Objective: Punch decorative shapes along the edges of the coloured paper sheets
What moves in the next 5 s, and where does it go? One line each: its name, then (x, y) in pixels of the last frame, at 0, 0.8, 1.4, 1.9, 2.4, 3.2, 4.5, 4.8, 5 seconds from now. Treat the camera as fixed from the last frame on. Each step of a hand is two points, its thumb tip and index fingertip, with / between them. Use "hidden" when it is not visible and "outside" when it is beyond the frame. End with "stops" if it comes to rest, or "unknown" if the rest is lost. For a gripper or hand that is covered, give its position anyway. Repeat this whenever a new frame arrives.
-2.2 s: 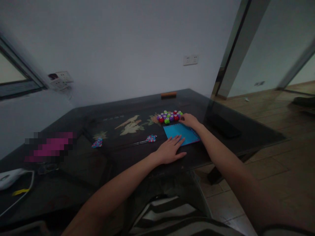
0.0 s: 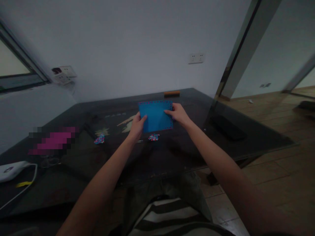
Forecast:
blue paper sheet with decorated edges: (156, 116) (152, 120) (152, 120) (153, 120) (153, 119) (153, 120) (148, 118) stops
left hand: (147, 116)/(147, 112) (146, 120)/(141, 116) (145, 118)/(144, 115) (145, 118)/(142, 114) (146, 118)/(143, 113) (143, 116)/(141, 113) (140, 116)/(138, 113) stops
right hand: (164, 112)/(165, 111) (159, 116)/(161, 112) (159, 116)/(160, 114) (159, 115)/(160, 113) (159, 115)/(161, 112) (159, 114)/(161, 111) (159, 115)/(160, 113) (159, 119)/(161, 120) (159, 119)/(161, 120)

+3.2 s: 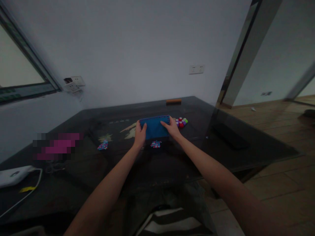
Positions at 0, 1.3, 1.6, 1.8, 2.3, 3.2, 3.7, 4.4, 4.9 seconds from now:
blue paper sheet with decorated edges: (155, 127) (151, 125) (151, 128) (151, 128) (147, 137) (136, 151) stops
left hand: (146, 123)/(144, 120) (143, 123)/(141, 120) (144, 125)/(142, 123) (142, 125)/(141, 122) (143, 122)/(145, 119) (140, 136)/(140, 138) (141, 137)/(142, 136) stops
right hand: (161, 122)/(163, 119) (162, 123)/(162, 121) (162, 127)/(164, 127) (162, 126)/(163, 127) (154, 133)/(156, 135) (154, 129)/(154, 134) (148, 151)/(148, 151) (148, 160)/(147, 157) (147, 161)/(147, 158)

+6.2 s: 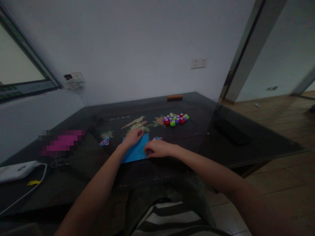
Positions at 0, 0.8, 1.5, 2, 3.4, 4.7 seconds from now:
bunch of small colourful stamp punches: (176, 119) (174, 119) (171, 120) (151, 121) (138, 127) (135, 127)
left hand: (142, 134)/(143, 136) (169, 121)/(169, 117) (170, 119)/(171, 117) (150, 120)/(152, 120) (131, 123)/(134, 121) (125, 120)/(129, 118)
right hand: (148, 158)/(147, 156) (180, 125)/(177, 112) (170, 126)/(170, 117) (149, 127)/(151, 119) (151, 117)/(150, 116) unknown

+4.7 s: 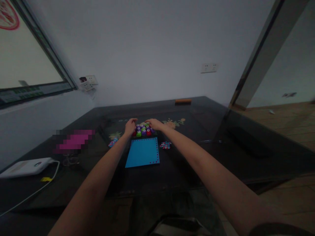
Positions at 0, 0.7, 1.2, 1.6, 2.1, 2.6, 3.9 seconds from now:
left hand: (133, 123)/(137, 120) (148, 124)/(150, 125) (132, 124)/(136, 126) (133, 123)/(134, 121) (176, 187)/(170, 187) (176, 184)/(170, 185) (177, 183)/(170, 184)

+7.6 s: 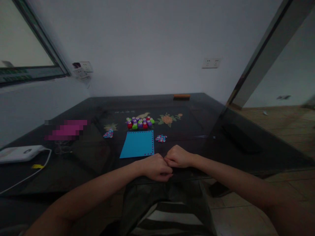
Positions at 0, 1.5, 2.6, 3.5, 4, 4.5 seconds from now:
blue paper sheet with decorated edges: (138, 144) (138, 143) (138, 142) (144, 129) (145, 127) (144, 125)
left hand: (169, 176)/(163, 176) (134, 141)/(134, 131) (131, 133)/(129, 130) (139, 136)/(139, 132) (142, 141)/(141, 137) (143, 140)/(141, 136)
right hand: (166, 163)/(173, 165) (147, 142)/(149, 131) (148, 141)/(150, 130) (156, 122)/(160, 124) (156, 120)/(158, 121) (156, 118)/(158, 119)

